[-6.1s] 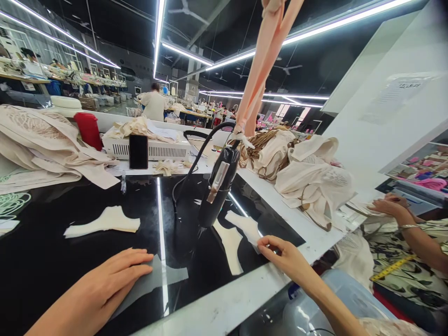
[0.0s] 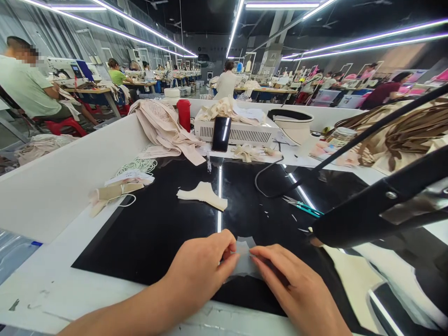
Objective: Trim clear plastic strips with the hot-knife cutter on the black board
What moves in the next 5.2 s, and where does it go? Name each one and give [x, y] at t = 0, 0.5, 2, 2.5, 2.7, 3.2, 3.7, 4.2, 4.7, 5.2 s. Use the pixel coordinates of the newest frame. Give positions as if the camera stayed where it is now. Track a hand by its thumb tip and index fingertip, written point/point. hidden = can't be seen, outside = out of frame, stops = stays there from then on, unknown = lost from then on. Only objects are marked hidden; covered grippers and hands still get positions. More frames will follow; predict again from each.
black hot-knife cutter: [392, 201] [392, 201] [392, 201] [392, 201] [392, 201] [377, 198] [345, 202] [346, 196] [341, 193] [351, 191]
translucent curved plastic strip: [242, 257] [240, 258] [245, 249] [256, 267] [259, 277] stops
left hand: [231, 256]/[229, 260] [228, 256]/[225, 265] [253, 275]/[247, 259] [259, 284]/[249, 267] [261, 288]/[251, 270] [260, 291]/[249, 274] [262, 292]/[253, 270] [260, 293]/[251, 273] [260, 293]/[251, 273] [261, 297]/[252, 275]
right hand: [260, 258]/[250, 252] [256, 261]/[248, 260] [256, 259]/[250, 271] unknown

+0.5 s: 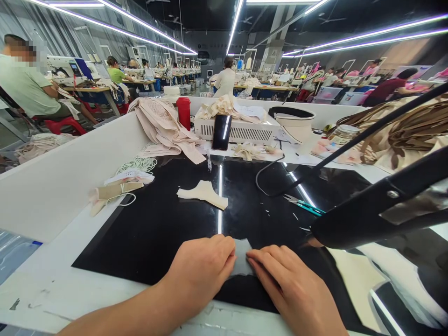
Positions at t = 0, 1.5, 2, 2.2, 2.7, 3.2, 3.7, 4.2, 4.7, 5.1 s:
black hot-knife cutter: [392, 201] [392, 201] [392, 201] [392, 201] [383, 197] [350, 201] [351, 194] [346, 191] [356, 189] outside
translucent curved plastic strip: [241, 257] [245, 248] [257, 266] [260, 276] stops
left hand: [229, 255]/[226, 264] [254, 274]/[248, 258] [260, 283]/[250, 266] [262, 287]/[251, 268] [261, 290]/[250, 272] [262, 290]/[254, 269] [261, 291]/[252, 272] [260, 291]/[251, 271] [262, 296]/[253, 273] [259, 291]/[253, 271]
right hand: [257, 260]/[248, 259] [257, 258]/[251, 270] unknown

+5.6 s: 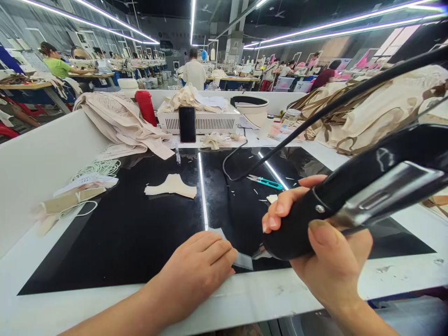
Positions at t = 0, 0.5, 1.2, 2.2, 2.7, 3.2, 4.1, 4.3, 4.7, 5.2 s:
black hot-knife cutter: [357, 194] [356, 197] [353, 200] [331, 177] [326, 175] [320, 178] [327, 184] [332, 187] [333, 188] [328, 187]
translucent curved plastic strip: [231, 250] [231, 250] [230, 253] [222, 237] [232, 244] [226, 241] [214, 237] stops
left hand: [236, 264]/[238, 255] [235, 258]/[240, 258] [226, 249]/[232, 247] [216, 227]/[221, 222] [229, 243]/[232, 246] [227, 249]/[233, 248] [229, 255]/[234, 252] [230, 258]/[234, 251] [233, 264]/[237, 252] [234, 263]/[238, 251]
right hand: [310, 218]/[303, 188] [305, 224]/[302, 192] [303, 229]/[300, 192] [286, 198]/[289, 176] [280, 193]/[285, 173] [272, 199]/[279, 176] [280, 206]/[282, 182] [281, 211]/[284, 185] [283, 207]/[285, 183] [280, 205]/[283, 184]

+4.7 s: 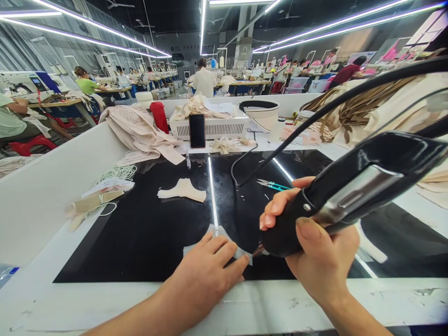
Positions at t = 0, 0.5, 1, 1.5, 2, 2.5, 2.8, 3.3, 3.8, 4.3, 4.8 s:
black hot-knife cutter: [349, 193] [343, 192] [353, 203] [307, 215] [234, 182] [218, 182] [217, 190] [233, 182] [264, 174] [264, 179] [260, 181]
translucent curved plastic strip: [223, 237] [223, 237] [223, 237] [223, 237] [223, 237] [223, 237] [223, 237] [223, 237] [230, 251] [229, 253] [224, 255]
left hand: [244, 270]/[247, 258] [245, 270]/[249, 258] [244, 272]/[249, 259] [192, 259]/[195, 246] [194, 254]/[195, 248] [194, 251]/[197, 244] [183, 245]/[194, 244] [183, 256]/[200, 256] [204, 255]/[215, 242] [212, 275]/[223, 241] [212, 277]/[223, 240]
right hand: [292, 212]/[295, 187] [288, 210]/[293, 189] [297, 222]/[298, 196] [290, 219]/[293, 186] [202, 200]/[217, 179] [189, 197]/[204, 180] [190, 204]/[205, 182] [199, 202]/[218, 172] [228, 186]/[249, 165] [229, 196]/[243, 172] [227, 198]/[240, 176]

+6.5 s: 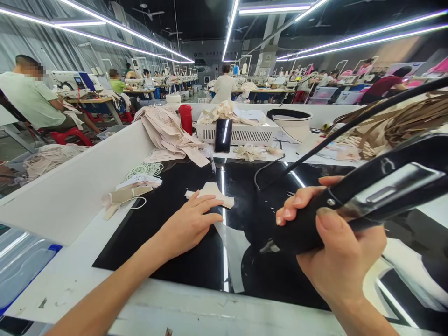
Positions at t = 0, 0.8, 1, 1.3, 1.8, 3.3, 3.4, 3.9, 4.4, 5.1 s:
black hot-knife cutter: [363, 196] [333, 195] [330, 195] [329, 206] [326, 235] [348, 221] [345, 220] [350, 211] [351, 214] [332, 228]
translucent curved plastic strip: [234, 250] [234, 255] [235, 256] [235, 256] [235, 256] [235, 256] [235, 256] [248, 252] [249, 249] [245, 251]
left hand: [209, 221]/[223, 228] [243, 295]/[249, 249] [244, 293]/[249, 250] [242, 294]/[250, 252] [239, 292]/[250, 254] [242, 293]/[256, 272] [243, 294]/[256, 272] [237, 266]/[252, 262] [237, 277]/[254, 268] [238, 281]/[255, 269]
right hand: [311, 203]/[323, 183] [281, 207]/[294, 187] [280, 205]/[294, 188] [283, 220]/[292, 197] [293, 244]/[297, 211] [308, 226]/[319, 196] [304, 225]/[316, 198] [303, 220]/[317, 196] [306, 222]/[318, 196] [287, 236]/[298, 208]

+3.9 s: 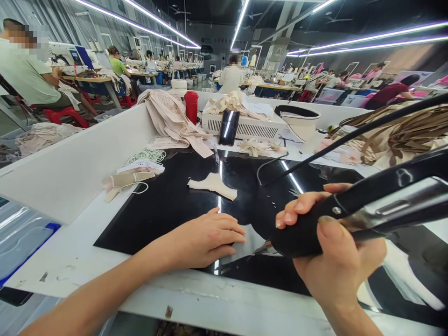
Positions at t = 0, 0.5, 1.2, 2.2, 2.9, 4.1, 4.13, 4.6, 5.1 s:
black hot-knife cutter: [364, 205] [366, 208] [347, 219] [436, 212] [406, 216] outside outside outside [434, 193]
translucent curved plastic strip: [248, 242] [249, 239] [246, 240] [267, 249] [273, 254] [273, 254] [273, 254] [273, 254] [252, 252]
left hand: [235, 253]/[250, 251] [234, 264]/[251, 256] [235, 267]/[253, 257] [249, 267]/[263, 259] [247, 266]/[261, 262] [245, 264]/[262, 264] [245, 264]/[262, 264] [247, 253]/[259, 252] [238, 236]/[240, 239]
right hand: [314, 211]/[329, 190] [319, 213]/[331, 189] [300, 225]/[309, 200] [350, 213]/[357, 192] [328, 216]/[341, 201] [370, 221]/[383, 203] [370, 221]/[383, 203] [368, 218]/[382, 201] [372, 250]/[443, 253]

